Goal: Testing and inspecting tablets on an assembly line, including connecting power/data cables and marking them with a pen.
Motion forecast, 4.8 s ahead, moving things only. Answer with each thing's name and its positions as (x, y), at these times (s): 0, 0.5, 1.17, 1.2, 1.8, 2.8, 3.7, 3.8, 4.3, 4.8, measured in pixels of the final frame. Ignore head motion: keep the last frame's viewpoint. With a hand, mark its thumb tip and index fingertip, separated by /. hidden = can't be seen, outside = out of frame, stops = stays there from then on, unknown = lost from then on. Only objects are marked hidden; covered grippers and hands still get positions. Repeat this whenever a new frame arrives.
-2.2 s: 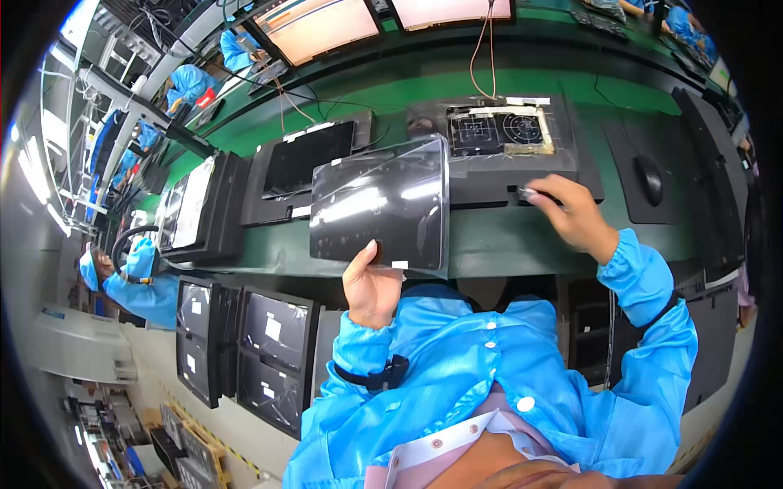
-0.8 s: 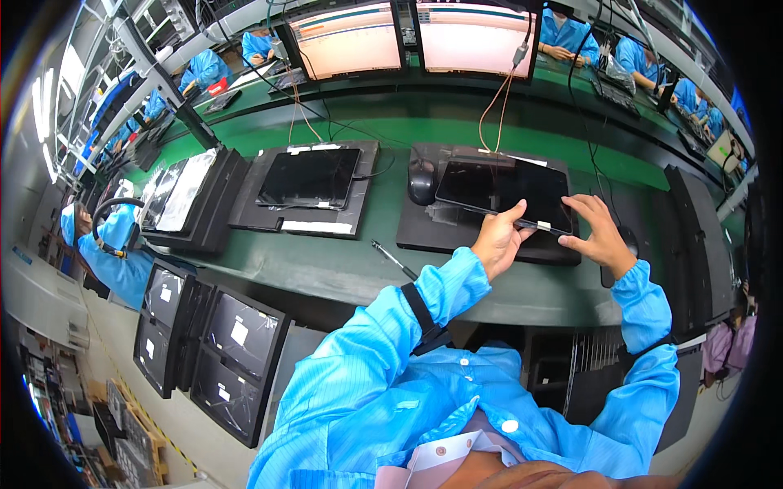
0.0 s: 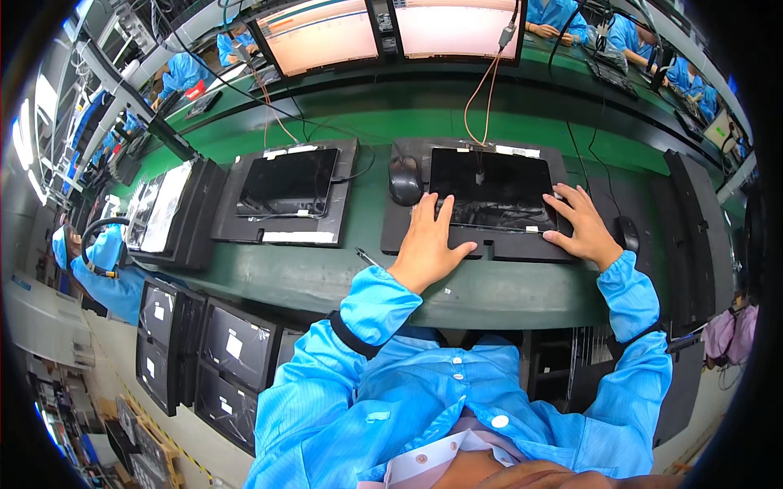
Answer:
black pen: (367, 258) (365, 271) (232, 315) (232, 316) (232, 324) (252, 376) (345, 250) stops
flat black notched foam sheet: (700, 232) hidden hidden hidden hidden hidden (709, 223) (711, 217) (399, 305) (227, 380)
left hand: (468, 245)/(446, 193) (338, 319)/(325, 308) (278, 401)/(242, 387) (278, 401)/(242, 387) (277, 400)/(243, 389) (278, 403)/(246, 395) (360, 326)/(361, 319) (355, 318)/(358, 311) (246, 362)/(278, 330) (224, 422)/(217, 424)
right hand: (549, 238)/(548, 197) (399, 284)/(407, 269) (226, 324)/(231, 322) (226, 323)/(230, 321) (225, 334)/(228, 332) (248, 374)/(239, 370) (705, 279)/(722, 271) (719, 284)/(733, 275) (605, 307)/(583, 290) (277, 350)/(249, 341)

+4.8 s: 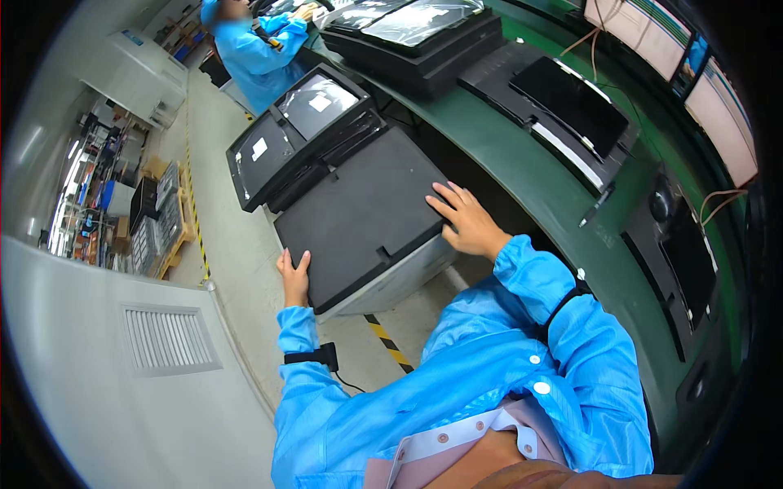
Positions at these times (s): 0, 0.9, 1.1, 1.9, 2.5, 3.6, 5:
black tablet in protective film: (569, 105) (569, 105) (567, 95) (393, 186) (400, 179) stops
flat black notched foam sheet: (361, 218) (326, 229) stops
black cable with dark plug: hidden (617, 144) (622, 127) (615, 180) stops
left hand: (302, 253)/(286, 248) (562, 147)/(575, 104) (560, 115)/(581, 99) (369, 175)/(345, 166) (440, 220)/(415, 188) (585, 284)/(594, 279) (626, 409)/(679, 334)
right hand: (447, 228)/(428, 199) (616, 147)/(620, 147) (623, 133)/(630, 124) (652, 190)/(668, 178) (648, 195)/(663, 181) unknown

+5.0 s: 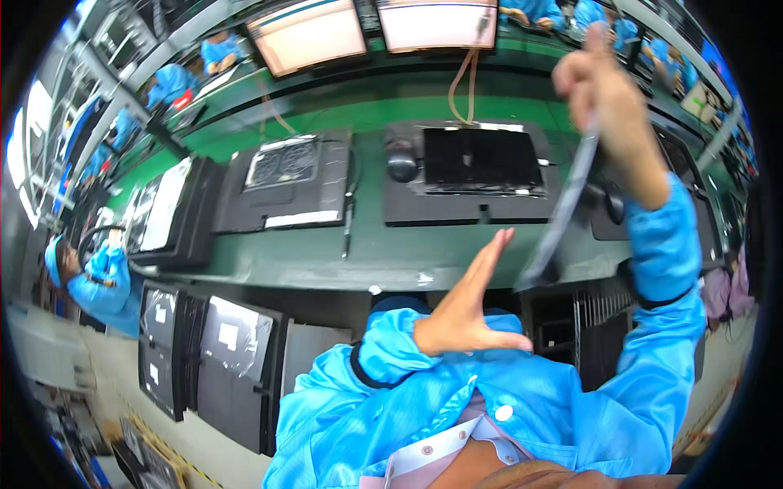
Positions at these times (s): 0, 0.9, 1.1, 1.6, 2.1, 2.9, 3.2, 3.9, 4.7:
black tablet in protective film: (563, 208) (311, 326) (313, 330) (320, 333) (312, 319) (292, 171) stops
black pen: (347, 226) (347, 226) (347, 226) (347, 226) (347, 226) (347, 226) (347, 226) (284, 284) (230, 321)
black cable with dark plug: (350, 193) (309, 291) (308, 300) (317, 300) (326, 270) hidden hidden hidden hidden
left hand: (514, 337)/(493, 240) (304, 357)/(301, 352) (308, 354)/(306, 349) (317, 354)/(313, 348) (306, 335)/(303, 319) (279, 213)/(250, 184) (278, 206)/(250, 185) (267, 351)/(237, 345) (275, 358)/(257, 352)
right hand: (597, 35)/(572, 92) (333, 282)/(315, 279) (329, 293)/(311, 293) (338, 291)/(326, 292) (330, 277)/(334, 255) (321, 163)/(326, 170) (328, 199)/(331, 166) (288, 282)/(282, 273) (230, 323)/(229, 311)

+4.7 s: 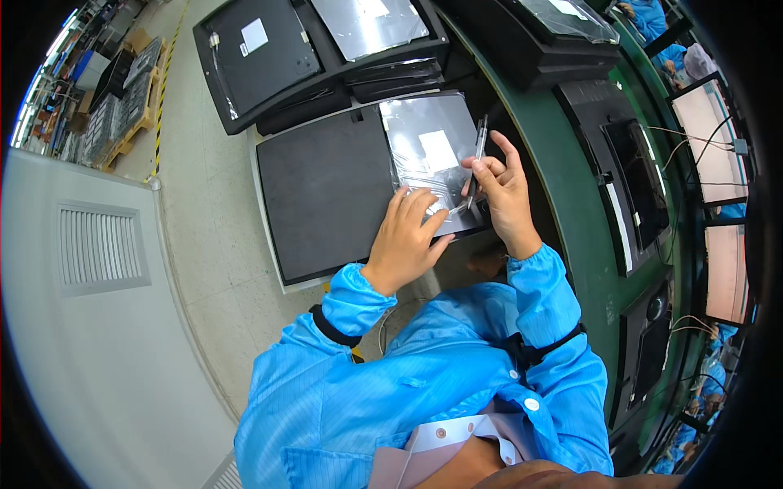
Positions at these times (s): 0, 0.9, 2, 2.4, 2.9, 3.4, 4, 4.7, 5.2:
black tablet in protective film: (652, 352) (652, 352) (652, 352) (652, 352) (652, 352) (652, 352) (652, 364) (647, 276) (305, 170)
black pen: (476, 159) (473, 179) (498, 254) (493, 224) (570, 254) (633, 282) stops
black cable with white plug: hidden hidden hidden hidden (646, 401) (646, 401) (643, 397) (628, 409) (628, 409)
left hand: (448, 238)/(446, 211) (448, 238)/(446, 226) (395, 221)/(359, 183) (314, 221)/(264, 203) (493, 265)/(499, 240) (598, 354)/(619, 346) (622, 375)/(648, 358) (594, 270)/(593, 246) (269, 178)/(256, 174)
right hand: (477, 162)/(477, 143) (442, 170)/(442, 173) (483, 231)/(496, 209) (484, 214)/(496, 190) (579, 292)/(578, 293) (624, 389)/(633, 380) (636, 395)/(642, 389) unknown

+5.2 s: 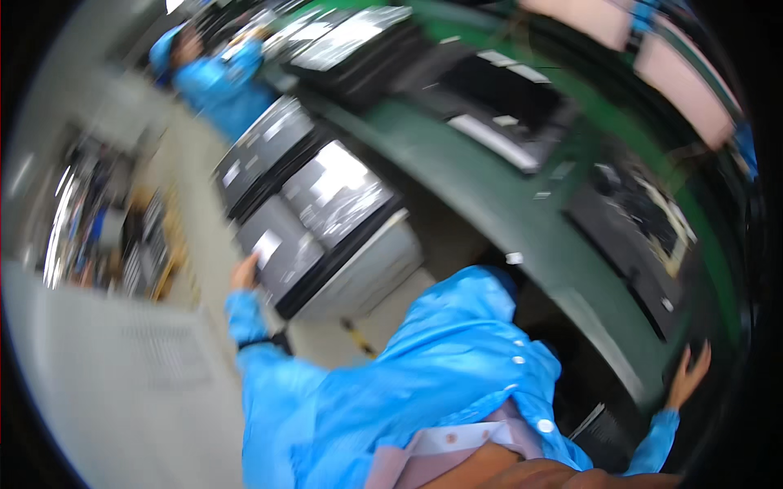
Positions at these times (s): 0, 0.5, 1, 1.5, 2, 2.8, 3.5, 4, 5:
black tablet in protective film: hidden hidden hidden hidden hidden (580, 203) (570, 188) (633, 239) (653, 235)
black cable with white plug: (667, 304) (667, 304) (667, 304) (667, 304) (667, 304) (661, 305) (639, 260) (676, 300) hidden
left hand: (256, 257)/(250, 259) (521, 246)/(525, 233) (583, 281)/(588, 276) (580, 277)/(585, 274) (583, 278)/(589, 275) (566, 227)/(580, 221) (559, 218)/(570, 208) (637, 268)/(643, 264) (624, 262)/(632, 200)

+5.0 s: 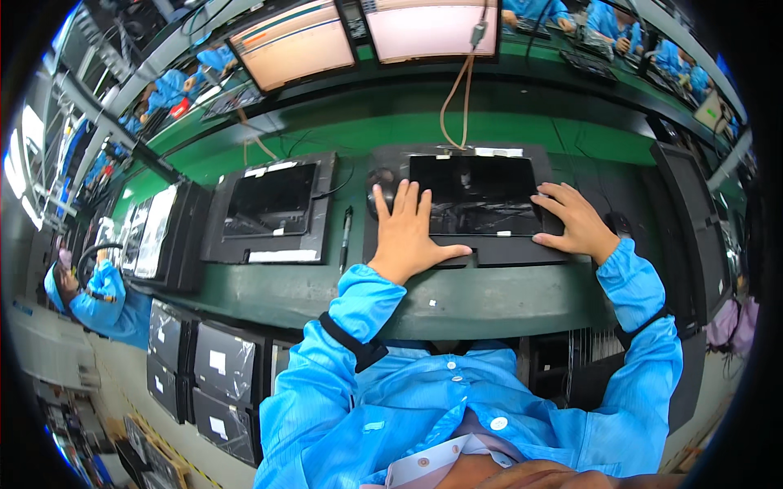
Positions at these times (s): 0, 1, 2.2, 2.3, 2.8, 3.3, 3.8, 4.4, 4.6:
black foam compartment tray: (695, 226) (681, 367) hidden hidden (675, 406) hidden hidden hidden hidden
left hand: (460, 248)/(425, 194) (456, 234)/(437, 191) (473, 265)/(464, 218) stops
right hand: (539, 237)/(537, 197) (666, 366)/(665, 379) (681, 276)/(704, 259) (685, 274)/(706, 258) (625, 401)/(643, 397) unknown

